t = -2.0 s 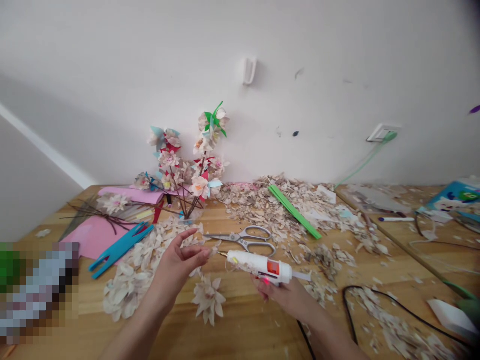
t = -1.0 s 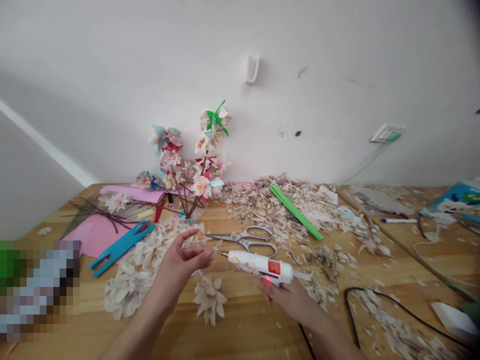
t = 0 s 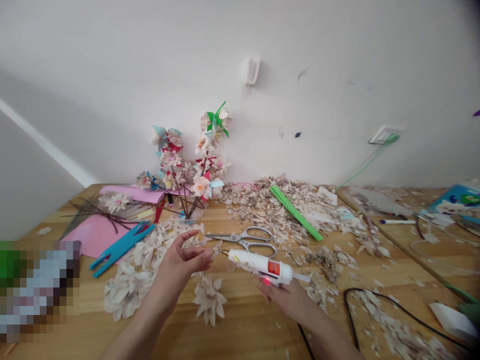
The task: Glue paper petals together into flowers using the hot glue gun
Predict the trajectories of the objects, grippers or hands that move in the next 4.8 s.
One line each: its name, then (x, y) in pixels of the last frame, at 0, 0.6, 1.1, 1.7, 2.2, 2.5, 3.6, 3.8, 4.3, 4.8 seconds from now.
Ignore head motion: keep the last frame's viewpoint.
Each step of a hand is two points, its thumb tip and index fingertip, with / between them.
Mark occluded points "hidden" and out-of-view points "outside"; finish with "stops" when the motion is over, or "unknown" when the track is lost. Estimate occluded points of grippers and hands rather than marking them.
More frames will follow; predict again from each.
cream paper flower with pink center: (210, 299) (210, 299) (210, 299) (210, 299) (219, 296) (227, 294) (233, 308) (235, 308) (235, 312) (235, 306)
small cream paper petal: (216, 249) (215, 251) (210, 247) (204, 243) (199, 242) (202, 244) hidden hidden hidden hidden
left hand: (215, 248)/(200, 232) (215, 247)/(199, 233) (209, 246)/(195, 228) (202, 242)/(190, 224) (196, 237)/(185, 222) (199, 241)/(189, 224) (216, 301)/(242, 265) (218, 303)/(239, 262) (219, 303)/(250, 276) (222, 328)/(217, 233)
right hand: (252, 280)/(265, 293) (251, 281)/(249, 273) (250, 271)/(249, 262) (246, 292)/(241, 253) (219, 296)/(227, 250) (224, 294)/(236, 247) (245, 295)/(236, 270) (246, 294)/(241, 265) (248, 291)/(235, 264) (236, 295)/(241, 250)

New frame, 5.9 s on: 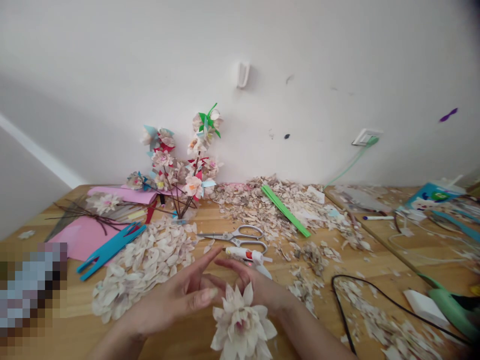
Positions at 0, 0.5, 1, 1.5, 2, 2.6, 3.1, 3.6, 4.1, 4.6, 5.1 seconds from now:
cream paper flower with pink center: (241, 324) (244, 314) (242, 308) (234, 295) (223, 298) (202, 307) (202, 293) (201, 292) (199, 300) (202, 291) (202, 291)
left hand: (214, 288)/(228, 244) (212, 275)/(225, 246) (211, 269)/(227, 249) (209, 257)/(219, 246) (205, 254)/(215, 242) (161, 249)/(160, 239) (143, 247)/(137, 239) (140, 248)/(134, 241) (150, 253)/(145, 243) (164, 263)/(163, 247) unknown

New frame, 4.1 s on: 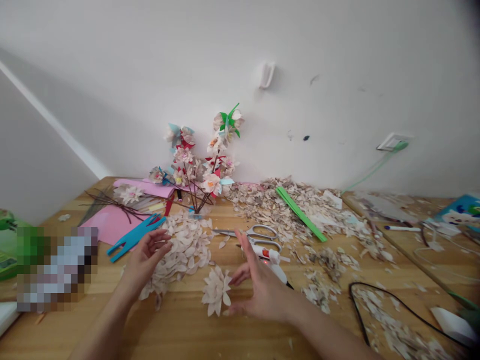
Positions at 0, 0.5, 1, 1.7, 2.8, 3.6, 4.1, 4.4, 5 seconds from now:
left hand: (173, 242)/(168, 233) (186, 252)/(183, 237) unknown
right hand: (226, 317)/(245, 232) (249, 270)/(244, 241) (290, 239)/(288, 229) (257, 261)/(254, 257) (259, 263)/(256, 261) (258, 263)/(255, 259) (258, 262)/(256, 260) stops

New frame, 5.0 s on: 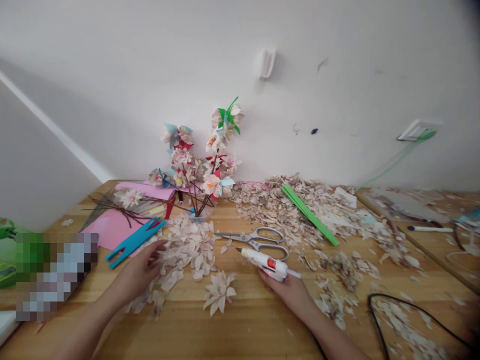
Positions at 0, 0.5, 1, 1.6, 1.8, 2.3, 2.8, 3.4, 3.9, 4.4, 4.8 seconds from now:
white hot glue gun: (270, 264) (270, 264) (269, 263) (267, 265) (267, 265) (285, 245) (281, 242) (278, 242) stops
small cream paper petal: hidden hidden hidden hidden (182, 232) (226, 269) (240, 253) (243, 257) (246, 261) (252, 260) (248, 261)
left hand: (160, 262)/(167, 244) (164, 254)/(167, 235) (162, 251)/(169, 228) (183, 245)/(186, 232) (186, 242)/(184, 229) (225, 264)/(214, 217) (240, 247)/(210, 218) (250, 254)/(219, 227) (246, 259)/(228, 239) (248, 260)/(230, 241) (245, 257)/(227, 237)
right hand: (262, 272)/(259, 270) (262, 272)/(260, 271) (261, 271)/(259, 268) (261, 274)/(257, 270) (262, 275)/(258, 271) (264, 260)/(263, 253) (256, 264)/(262, 250) (251, 259)/(259, 248) (252, 257)/(259, 248) (254, 253)/(263, 248) (252, 260)/(259, 249)

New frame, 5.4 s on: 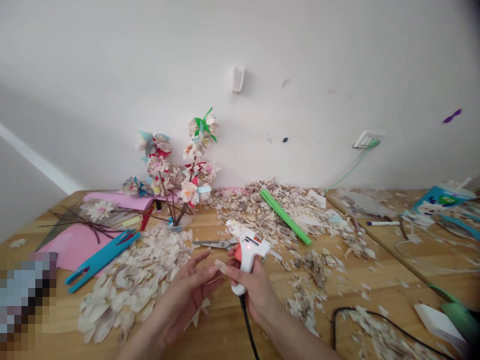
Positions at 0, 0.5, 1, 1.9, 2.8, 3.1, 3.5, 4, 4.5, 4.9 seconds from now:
white hot glue gun: (251, 243) (248, 244) (253, 245) (242, 262) (241, 261) (242, 261) (243, 260) (243, 262) stops
small cream paper petal: (219, 266) (222, 285) (225, 272) (199, 254) stops
left hand: (218, 266)/(209, 251) (221, 278)/(207, 246) (223, 275)/(210, 250) (196, 247)/(180, 231) (198, 247)/(180, 231) stops
right hand: (224, 268)/(233, 254) (223, 270)/(231, 254) (226, 266)/(235, 252) (235, 277)/(233, 262) (233, 278)/(237, 276) (235, 276)/(237, 274) (235, 276)/(236, 271) (237, 278)/(234, 270) stops

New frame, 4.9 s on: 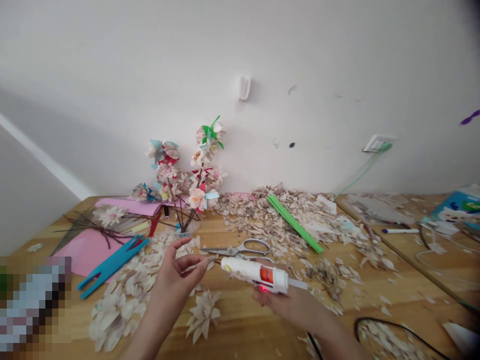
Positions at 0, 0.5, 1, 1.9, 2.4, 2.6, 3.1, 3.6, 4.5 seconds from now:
white hot glue gun: (257, 274) (260, 263) (256, 281) stops
cream paper flower with pink center: (203, 316) (203, 316) (203, 316) (212, 322) (221, 325) (222, 322) (218, 341) (215, 339) (221, 345)
small cream paper petal: (210, 264) (203, 256) (190, 250) (184, 250) (197, 267) (191, 264) (203, 289) (207, 312) hidden
left hand: (211, 257)/(192, 240) (202, 253)/(192, 238) (187, 251)/(184, 236) (181, 250)/(171, 230) (195, 266)/(186, 238) (191, 261)/(180, 236) (196, 291)/(196, 247) (196, 308)/(215, 266) (205, 312)/(231, 277)
right hand: (249, 290)/(245, 276) (252, 276)/(245, 268) (250, 295)/(253, 265) (218, 317)/(229, 269) (220, 323)/(233, 271) (220, 324)/(235, 270) (228, 329)/(226, 278) (235, 323)/(219, 294) (239, 320)/(239, 272)

